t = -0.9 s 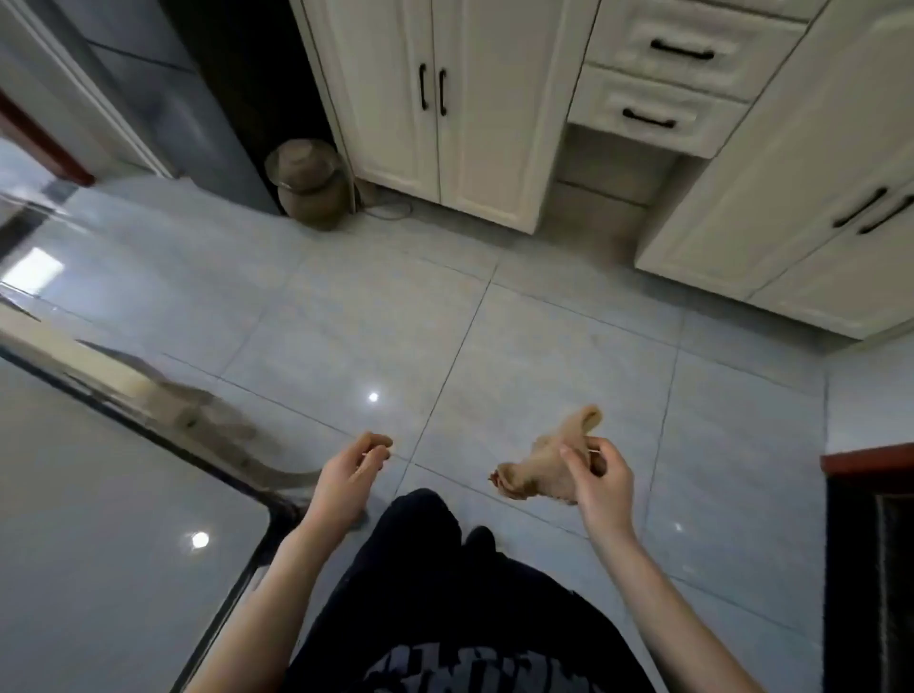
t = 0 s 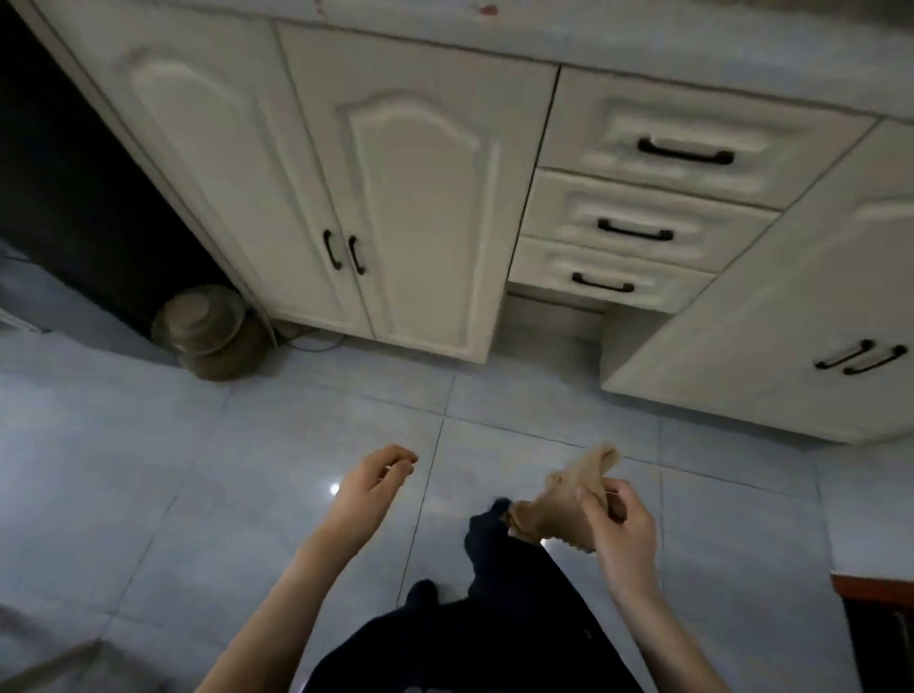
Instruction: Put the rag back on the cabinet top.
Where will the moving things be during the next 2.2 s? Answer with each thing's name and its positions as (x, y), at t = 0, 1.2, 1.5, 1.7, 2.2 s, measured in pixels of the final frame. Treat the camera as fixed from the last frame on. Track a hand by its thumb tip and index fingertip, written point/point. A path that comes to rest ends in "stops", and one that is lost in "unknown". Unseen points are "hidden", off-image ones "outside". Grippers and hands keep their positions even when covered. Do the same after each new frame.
brown cloth rag: (561, 507) outside (604, 4) outside outside
left hand: (409, 464)/(421, 467) outside outside outside outside
right hand: (579, 489)/(583, 490) outside outside outside outside

